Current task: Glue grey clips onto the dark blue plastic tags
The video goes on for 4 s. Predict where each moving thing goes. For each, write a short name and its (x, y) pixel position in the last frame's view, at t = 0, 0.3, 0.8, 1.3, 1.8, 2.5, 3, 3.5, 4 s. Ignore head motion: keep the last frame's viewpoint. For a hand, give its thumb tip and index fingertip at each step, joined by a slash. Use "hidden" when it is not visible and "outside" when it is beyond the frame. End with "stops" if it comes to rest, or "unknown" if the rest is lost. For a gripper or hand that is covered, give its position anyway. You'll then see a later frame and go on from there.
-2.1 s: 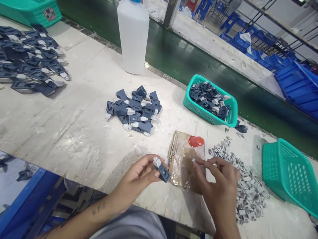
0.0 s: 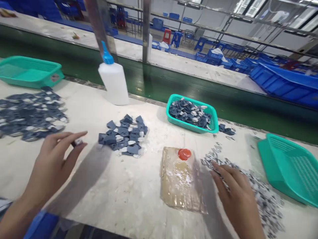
dark blue plastic tag: hidden hidden hidden hidden (150, 192) (148, 196) (141, 196) (145, 197) (148, 199)
small grey clip: hidden hidden hidden hidden (213, 201) (190, 177) (184, 172) (185, 176) (171, 199)
right hand: (214, 179)/(213, 165) (207, 173)/(205, 164) (216, 191)/(219, 182) (227, 226)/(213, 209) (217, 210)/(223, 204) (194, 181)/(195, 179) (187, 173)/(187, 172) (194, 180)/(195, 177) (177, 202)/(177, 196)

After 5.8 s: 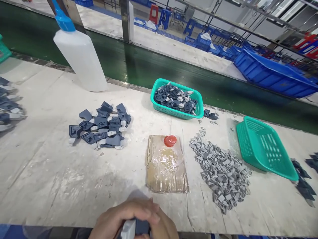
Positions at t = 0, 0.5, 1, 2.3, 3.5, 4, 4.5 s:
dark blue plastic tag: hidden outside (5, 133) stops
dark blue plastic tag: hidden hidden hidden hidden (105, 196) (131, 195) (132, 194)
small grey clip: hidden hidden hidden (196, 183) (166, 159) (171, 162) (172, 165)

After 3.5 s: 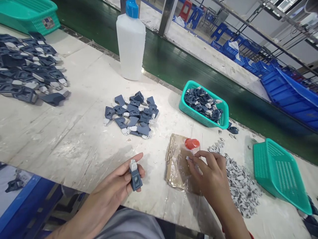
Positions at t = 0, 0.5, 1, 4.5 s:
dark blue plastic tag: (135, 176) (160, 182) (160, 180) hidden
small grey clip: (187, 158) (196, 162) (197, 165) hidden
left hand: (132, 169)/(139, 156) (157, 178)/(160, 175) (160, 178)/(162, 176) (145, 159)/(153, 174)
right hand: (192, 161)/(191, 159) (197, 166)/(198, 164) (196, 171)/(198, 168) (216, 197)/(220, 192)

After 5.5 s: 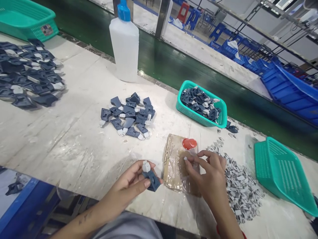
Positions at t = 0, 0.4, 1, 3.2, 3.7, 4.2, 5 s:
dark blue plastic tag: (151, 177) (151, 177) (154, 179) hidden (59, 99) hidden hidden
dark blue plastic tag: (134, 133) (134, 133) (134, 133) (134, 133) (134, 133) (134, 133) (152, 189)
small grey clip: (185, 159) (185, 158) (205, 168) hidden hidden hidden hidden
right hand: (189, 160)/(190, 159) (188, 160)/(189, 159) (203, 170)/(206, 167) unknown

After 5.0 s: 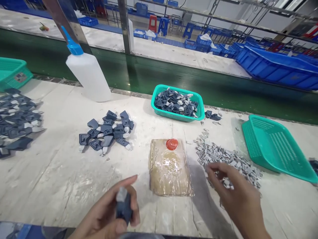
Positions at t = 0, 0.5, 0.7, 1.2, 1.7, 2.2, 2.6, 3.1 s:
dark blue plastic tag: (123, 205) (135, 200) (133, 195) (133, 197) (136, 189) (134, 189) (134, 188) (140, 189)
small grey clip: hidden (205, 189) (208, 182) (204, 188) (182, 169) (170, 162) (169, 163) (184, 166)
left hand: (124, 215)/(134, 180) (142, 203)/(146, 188) (139, 195)/(143, 185) (140, 198)/(142, 190) (133, 186)/(139, 171) (127, 186)/(136, 171) (127, 185)/(134, 175) (134, 188)/(141, 181)
right hand: (210, 170)/(210, 168) (209, 192)/(210, 192) (213, 194)/(213, 185) (210, 191)/(208, 188) (188, 171)/(186, 169) (172, 162)/(173, 161) (173, 164)/(173, 161) (180, 169)/(181, 165)

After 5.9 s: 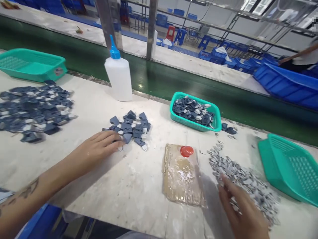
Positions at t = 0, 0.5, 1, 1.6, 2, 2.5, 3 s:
small grey clip: hidden (214, 193) (213, 194) (211, 194) (194, 173) (185, 167) (197, 172)
right hand: (222, 192)/(222, 181) (219, 213)/(215, 203) (216, 199)/(217, 197) (214, 200)/(217, 197) (198, 177)/(199, 174) (187, 169)/(188, 167) (197, 176)/(199, 172)

